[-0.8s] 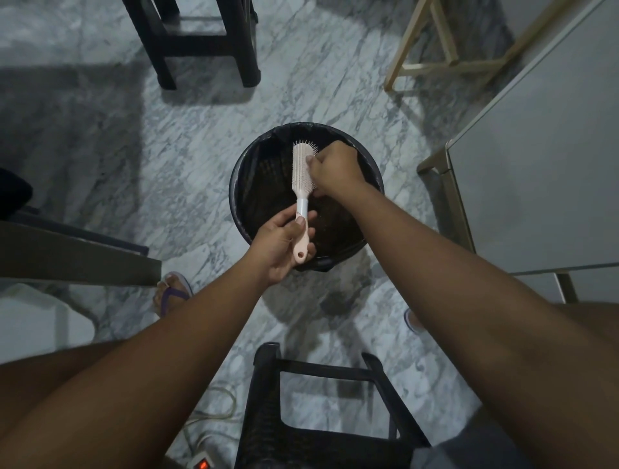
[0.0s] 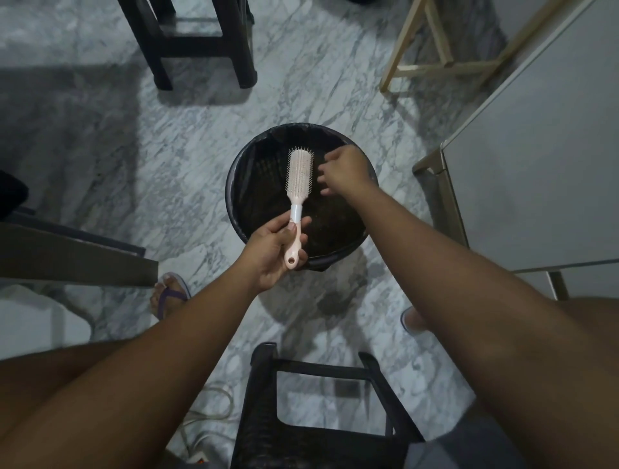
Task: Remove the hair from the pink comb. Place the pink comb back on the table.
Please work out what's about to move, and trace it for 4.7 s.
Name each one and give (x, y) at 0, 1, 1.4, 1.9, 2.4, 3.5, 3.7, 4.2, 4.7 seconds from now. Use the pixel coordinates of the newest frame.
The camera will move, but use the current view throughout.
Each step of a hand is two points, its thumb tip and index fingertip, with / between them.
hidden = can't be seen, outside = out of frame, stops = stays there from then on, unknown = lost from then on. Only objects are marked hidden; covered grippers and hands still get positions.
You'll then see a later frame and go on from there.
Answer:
pink hairbrush comb: (297, 205) (296, 185) (300, 192) (306, 206) (403, 95) hidden hidden hidden hidden
left hand: (297, 227)/(302, 214) (298, 208)/(304, 192) (302, 214)/(305, 200) (304, 225)/(310, 222) (397, 112)/(409, 117) unknown
right hand: (327, 170)/(323, 163) (311, 203)/(317, 205) (318, 145)/(326, 145) (313, 170)/(314, 172) (425, 42)/(423, 46) unknown

